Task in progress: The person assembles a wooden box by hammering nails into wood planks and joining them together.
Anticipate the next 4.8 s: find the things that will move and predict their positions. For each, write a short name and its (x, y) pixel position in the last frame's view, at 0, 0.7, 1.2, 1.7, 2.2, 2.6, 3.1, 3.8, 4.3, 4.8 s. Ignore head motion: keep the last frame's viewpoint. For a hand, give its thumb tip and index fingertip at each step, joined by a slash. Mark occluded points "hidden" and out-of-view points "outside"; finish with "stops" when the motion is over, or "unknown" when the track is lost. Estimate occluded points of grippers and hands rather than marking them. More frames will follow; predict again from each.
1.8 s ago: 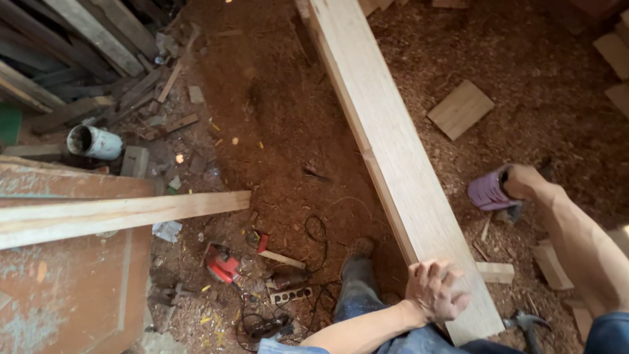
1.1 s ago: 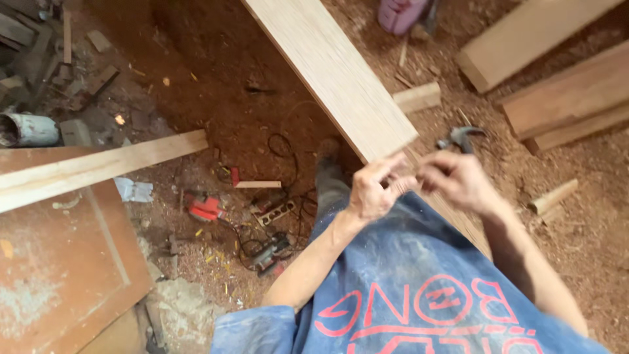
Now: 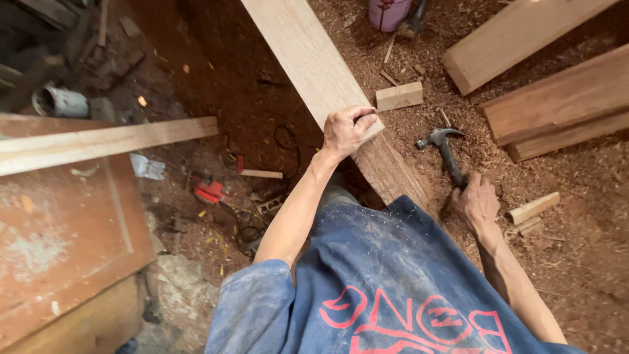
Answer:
claw hammer with black handle: (455, 172) (434, 158) (436, 145) (448, 156) (429, 166) (454, 141) (448, 152) (421, 164) (444, 149) (418, 178)
long pale wooden box frame: (300, 49) (304, 57) (299, 44) (293, 41) (305, 63) (307, 66) (310, 59) stops
small metal nail: (374, 112) (380, 115) (380, 113) (384, 128) stops
left hand: (374, 116)/(374, 111) (382, 119)/(384, 116) (382, 115)/(383, 118) (374, 159)/(374, 94) (371, 151)/(365, 120) (371, 149)/(373, 103) (383, 159)/(376, 105) (368, 143)/(378, 99) (371, 147)/(379, 100) (369, 148)/(379, 99)
right hand: (457, 191)/(467, 175) (435, 163)/(435, 136) (434, 151)/(435, 128) (443, 160)/(453, 135) (427, 176)/(430, 148) (450, 170)/(460, 144) (447, 157)/(452, 131) (429, 151)/(428, 137) (448, 155)/(452, 146) (419, 182)/(424, 162)

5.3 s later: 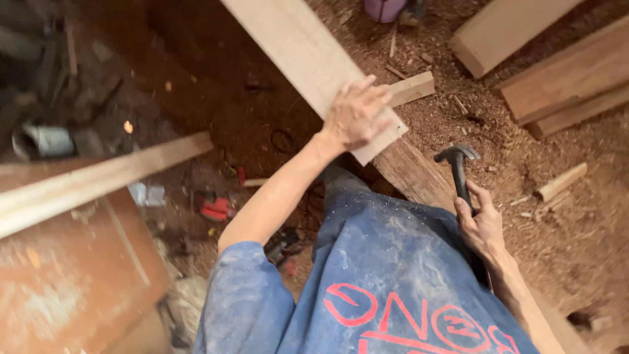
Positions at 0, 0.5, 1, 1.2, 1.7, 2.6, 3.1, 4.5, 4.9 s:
claw hammer with black handle: (464, 199) (446, 219) (424, 226) (419, 225) (412, 237) (407, 221) (395, 209) (437, 177) (426, 158)
long pale wooden box frame: (295, 49) (259, 29) (259, 29) (259, 29) (259, 29) (272, 41) (265, 31) outside outside
left hand: (391, 122)/(388, 88) (420, 40)/(429, 28) outside outside outside (412, 115)/(381, 103) (415, 114)/(383, 102) (396, 123)/(391, 78) (389, 121)/(380, 93)
right hand: (457, 201)/(469, 183) (440, 217)/(458, 209) (417, 224)/(436, 222) (413, 222)/(432, 220) (419, 229)/(427, 224) (419, 221)/(427, 210) (406, 207)/(413, 197) (434, 173)/(450, 157) (422, 161)/(437, 137)

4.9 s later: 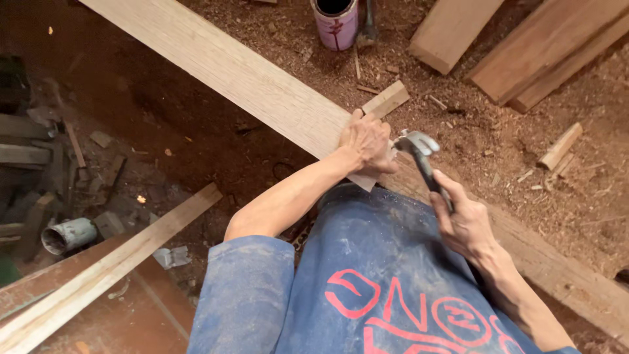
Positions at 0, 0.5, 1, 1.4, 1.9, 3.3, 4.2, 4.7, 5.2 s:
claw hammer with black handle: (439, 195) (454, 190) (451, 200) (436, 199) (463, 194) (440, 232) (440, 226) (427, 224) (429, 227)
long pale wooden box frame: (226, 71) (216, 67) (215, 67) (228, 72) (220, 68) (266, 89) (245, 81) stops
left hand: (392, 163)/(376, 139) (392, 161)/(375, 137) (392, 164)/(370, 144) (391, 166)/(373, 142) (390, 166)/(372, 142) (429, 133)/(392, 132) outside (331, 10)/(331, 8) (338, 15)/(333, 8)
right hand: (437, 198)/(443, 174) (446, 192)/(456, 173) (441, 198)/(448, 176) (442, 197)/(448, 175) (443, 198)/(451, 181) (470, 224)/(472, 213) (448, 212)/(454, 204) (434, 207)/(442, 202) (437, 210)/(443, 205)

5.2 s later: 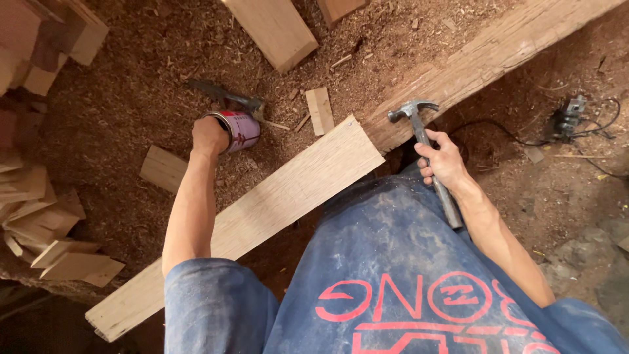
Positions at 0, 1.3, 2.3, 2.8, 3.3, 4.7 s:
claw hammer with black handle: (430, 160) (434, 143) (343, 173) (330, 180) (344, 165) (343, 185)
long pale wooden box frame: (241, 224) (241, 224) (218, 217) (220, 213) (217, 221) (226, 217)
small metal nail: hidden hidden (271, 222) (273, 221) (270, 243) (270, 243)
left hand: (222, 129)/(216, 129) (371, 249)/(368, 248) (296, 182)/(293, 181) (298, 180)/(295, 179) (317, 194)/(259, 193) (322, 187)/(269, 169)
right hand: (417, 146)/(420, 134) (411, 139)/(416, 133) (343, 180)/(322, 160) (329, 182)/(315, 177) (342, 171)/(327, 156) (347, 189)/(326, 179)

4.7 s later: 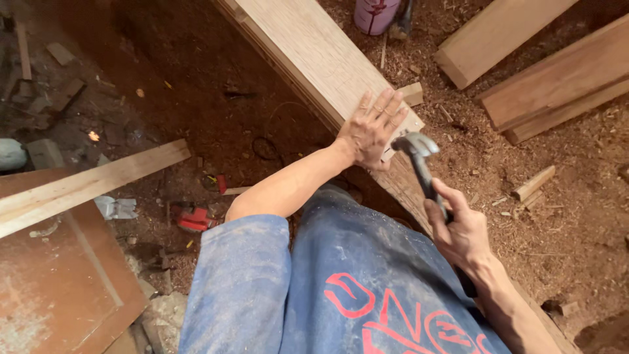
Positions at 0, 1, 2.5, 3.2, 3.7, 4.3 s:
claw hammer with black handle: (436, 202) (450, 190) (442, 208) (424, 201) (459, 178) (416, 194)
long pale wooden box frame: (310, 51) (307, 51) (300, 39) (305, 55) (313, 59) (311, 54)
left hand: (390, 166)/(402, 105) (389, 166)/(403, 105) (421, 108)/(397, 93) (386, 164)/(383, 112) (383, 159)/(380, 117) (383, 162)/(380, 118)
right hand: (430, 205)/(439, 183) (444, 197)/(455, 175) (436, 210)/(449, 191) (415, 205)/(428, 180) (439, 200)/(449, 177) (421, 198)/(423, 179)

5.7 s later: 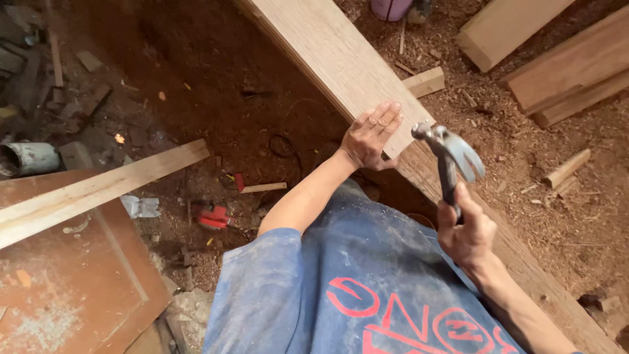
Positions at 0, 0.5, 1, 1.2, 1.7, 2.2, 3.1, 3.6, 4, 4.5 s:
claw hammer with black handle: (450, 197) (463, 176) (472, 196) (452, 224) (436, 215) (405, 204) (479, 197) (489, 203) (501, 210) (501, 210)
long pale wooden box frame: (329, 54) (311, 15) outside outside (319, 11) outside outside (327, 14) (360, 22) (357, 8)
left hand: (401, 151)/(398, 109) (401, 148)/(401, 112) (395, 139)/(398, 101) (399, 81)/(396, 71) (436, 111)/(418, 103) (433, 99)/(406, 93) outside (356, 8)/outside (358, 50)/(368, 23) (331, 47)/(328, 18)
right hand: (436, 197)/(446, 177) (458, 174)/(475, 157) (454, 186)/(469, 169) (453, 204)/(457, 193) (434, 200)/(442, 190) (419, 193)/(418, 190) (464, 200)/(482, 197) (469, 207)/(486, 202) (432, 182)/(442, 164) (425, 182)/(450, 154)

